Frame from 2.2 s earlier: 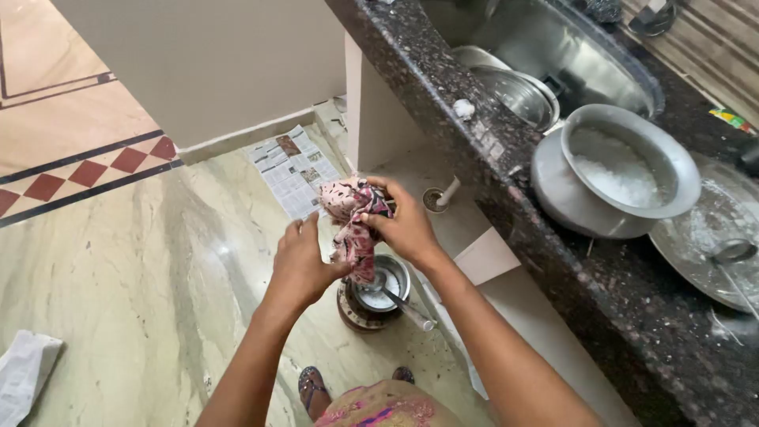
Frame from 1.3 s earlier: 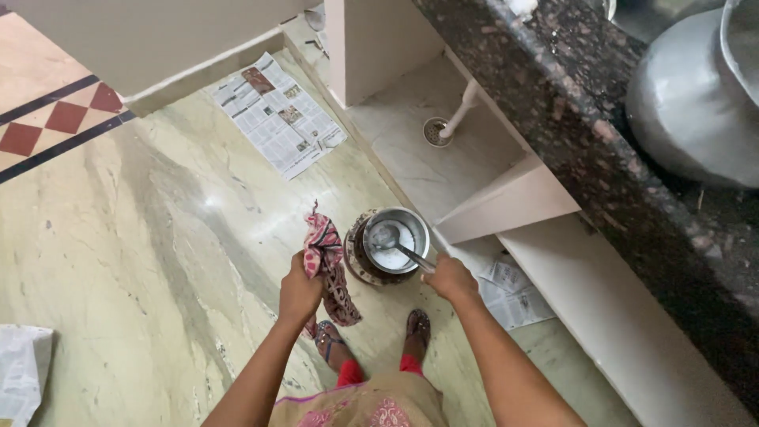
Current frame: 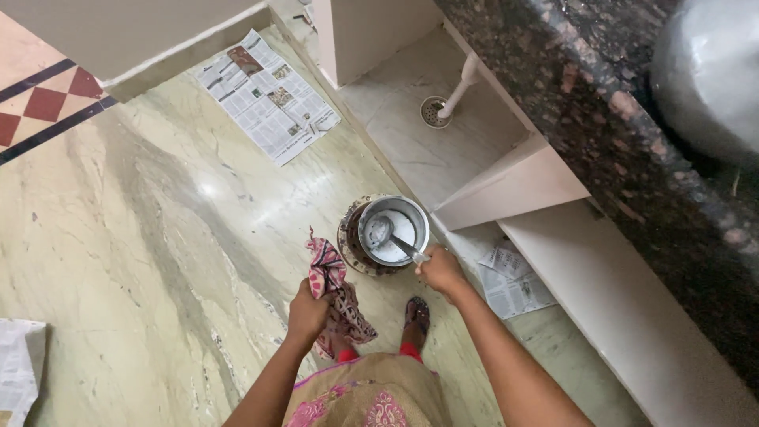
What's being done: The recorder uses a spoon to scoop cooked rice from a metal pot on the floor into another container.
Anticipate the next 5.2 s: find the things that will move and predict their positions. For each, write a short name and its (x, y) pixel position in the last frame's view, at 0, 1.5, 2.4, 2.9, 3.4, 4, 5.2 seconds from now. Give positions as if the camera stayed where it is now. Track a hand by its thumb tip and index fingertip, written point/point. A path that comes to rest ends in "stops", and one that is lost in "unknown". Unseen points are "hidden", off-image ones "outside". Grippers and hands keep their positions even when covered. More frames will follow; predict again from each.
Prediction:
pink patterned cloth: (333, 288) (364, 249) stops
long metal serving spoon: (400, 243) (387, 228) (388, 225) (384, 232) (383, 225) (390, 227) (376, 223)
left hand: (333, 292)/(317, 278) (356, 238)/(338, 248) (350, 239)/(341, 239) (350, 241)/(342, 238) (350, 241)/(343, 235) (348, 239)/(342, 234) (351, 236)/(345, 229)
right hand: (421, 268)/(422, 259) (418, 259)/(411, 247) (414, 261)/(413, 250) (414, 255)/(418, 251) (408, 246)/(414, 243) (414, 245)/(417, 245) (400, 240)/(403, 242)

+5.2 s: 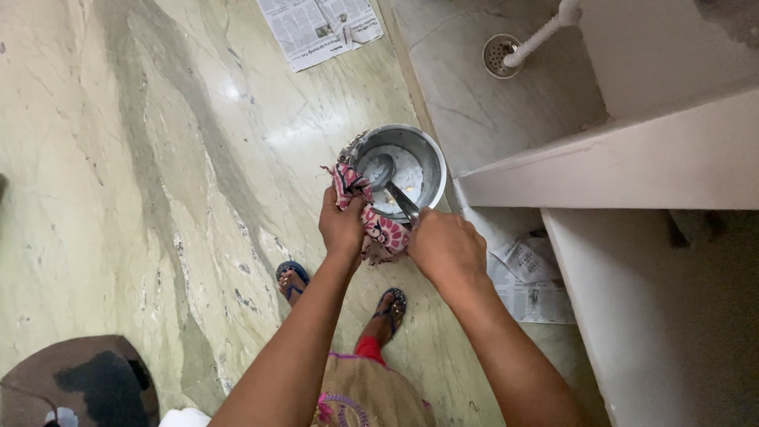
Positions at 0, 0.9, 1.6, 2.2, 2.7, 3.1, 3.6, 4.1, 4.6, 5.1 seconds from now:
long metal serving spoon: (397, 195) (425, 199) (422, 217) (422, 196) (416, 215) (425, 195) (414, 204) (423, 210) (434, 202) (424, 192)
right hand: (422, 227)/(424, 227) (452, 236)/(458, 232) (454, 247)/(460, 248) (447, 225)/(456, 231) (441, 243)/(452, 253) (452, 231)/(458, 227) (435, 236)/(446, 240) (450, 239)/(456, 242) (457, 235)/(463, 233) (447, 238)/(450, 234)

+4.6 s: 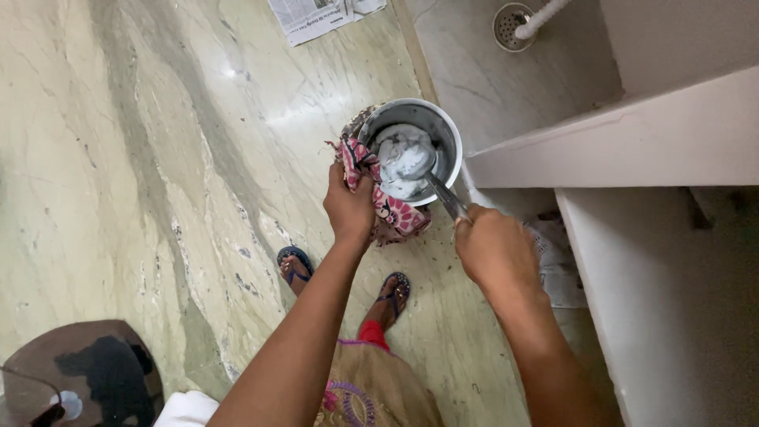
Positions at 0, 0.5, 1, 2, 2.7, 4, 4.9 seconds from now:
pink patterned cloth: (378, 195) (378, 195) (376, 193) (378, 195) (377, 193) (312, 271) (317, 253)
long metal serving spoon: (436, 185) (425, 175) (420, 197) (418, 173) (421, 192) stops
left hand: (367, 177)/(352, 165) (366, 177)/(353, 167) (366, 176)/(353, 166) (368, 177)/(356, 165) (367, 176)/(356, 166) (296, 258)/(293, 249) (304, 247)/(303, 239)
right hand: (460, 220)/(467, 218) (450, 222)/(453, 218) (468, 232)/(450, 210) (448, 219)/(444, 204) (450, 224)/(448, 216) (456, 231)/(451, 216) (451, 238)/(449, 221)

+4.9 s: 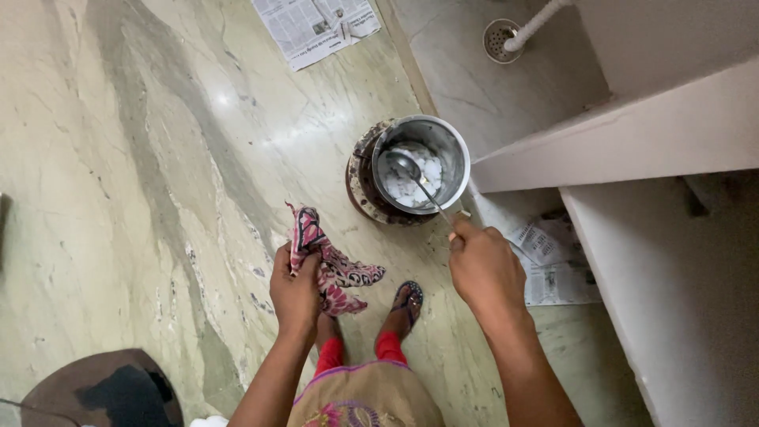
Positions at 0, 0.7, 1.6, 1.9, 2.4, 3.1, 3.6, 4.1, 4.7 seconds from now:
pink patterned cloth: (327, 261) (330, 246) stops
left hand: (315, 255)/(313, 248) (322, 238)/(319, 227) (319, 239)/(317, 228) (321, 242)/(318, 228) (323, 243)/(321, 230) stops
right hand: (455, 236)/(452, 221) (453, 231)/(453, 217) (455, 228)/(445, 233) (455, 225)/(447, 230) (454, 221)/(451, 215) (448, 220)/(450, 219) (454, 210)/(456, 211) (456, 218)/(456, 222) (461, 225)/(461, 227)

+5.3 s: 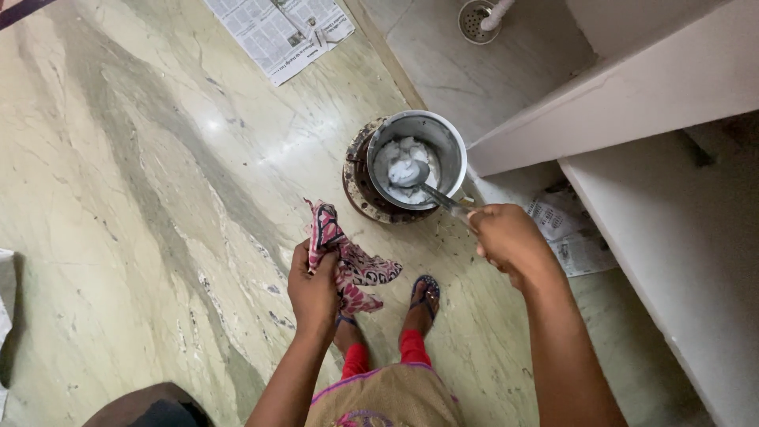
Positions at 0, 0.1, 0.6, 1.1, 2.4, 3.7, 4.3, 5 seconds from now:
long metal serving spoon: (433, 193) (436, 180) (434, 183) (428, 184) (426, 180) stops
right hand: (469, 215)/(468, 230) (474, 211)/(470, 222) (451, 224)/(467, 201) (453, 215)/(459, 205) (451, 207)/(456, 199) (448, 204)/(451, 194) (443, 206)/(448, 193) (465, 218)/(460, 193)

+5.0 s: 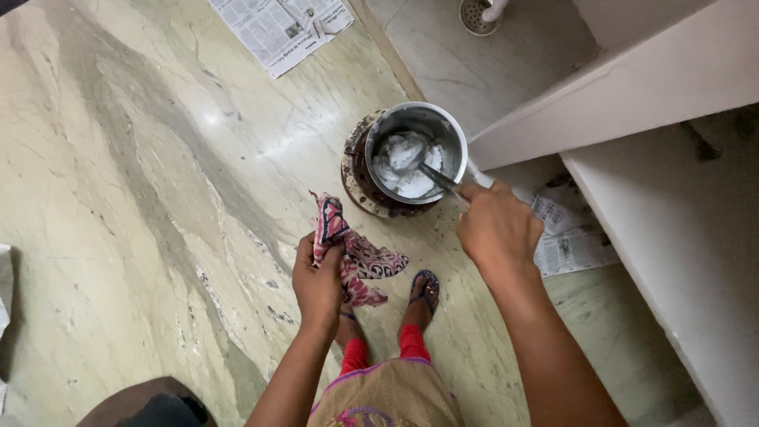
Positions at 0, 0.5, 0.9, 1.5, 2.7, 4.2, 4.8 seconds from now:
pink patterned cloth: (349, 249) (350, 251) (351, 253) (353, 251) (381, 202) (372, 192) (370, 191)
left hand: (338, 246)/(334, 235) (338, 249)/(336, 237) (339, 250)/(337, 238) (342, 245)/(339, 234) (374, 182)/(363, 177) (364, 174)/(356, 170) (363, 174)/(356, 168)
right hand: (469, 216)/(463, 190) (483, 208)/(465, 183) (482, 212)/(466, 188) (491, 214)/(474, 183) (490, 193)/(466, 180) (496, 185)/(473, 167) (497, 197)/(471, 176)

